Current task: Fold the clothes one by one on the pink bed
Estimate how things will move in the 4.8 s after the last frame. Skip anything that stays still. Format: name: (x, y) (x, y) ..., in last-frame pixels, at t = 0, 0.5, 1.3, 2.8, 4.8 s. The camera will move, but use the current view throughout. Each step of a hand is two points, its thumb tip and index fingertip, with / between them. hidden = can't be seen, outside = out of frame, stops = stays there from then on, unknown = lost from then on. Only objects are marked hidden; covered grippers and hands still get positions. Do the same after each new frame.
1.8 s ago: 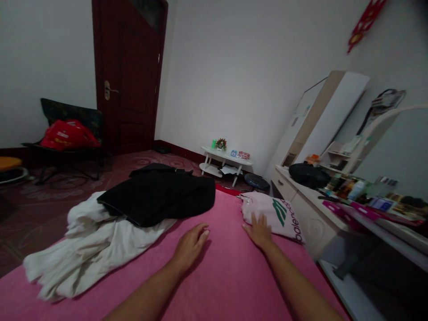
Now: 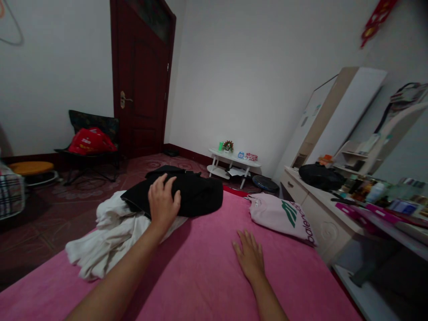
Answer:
black garment: (179, 193) (179, 193) (179, 193) (191, 192) (200, 259)
left hand: (178, 191)/(176, 178) (167, 194)/(163, 182) (166, 195)/(165, 183) (187, 193)/(188, 192) (269, 320)/(273, 313)

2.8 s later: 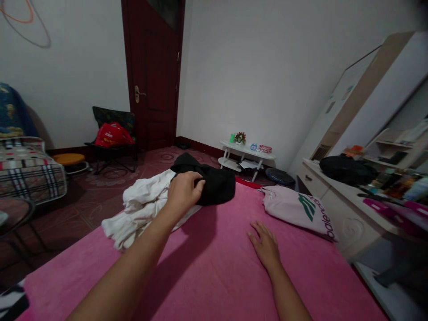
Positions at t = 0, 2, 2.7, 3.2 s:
black garment: (207, 181) (216, 243) (236, 247) (276, 221)
left hand: (203, 182)/(203, 181) (287, 304)/(291, 297) (228, 219)/(241, 213) (241, 223)/(247, 217)
right hand: (251, 232)/(251, 224) (240, 233)/(241, 225) (236, 248)/(235, 222) unknown

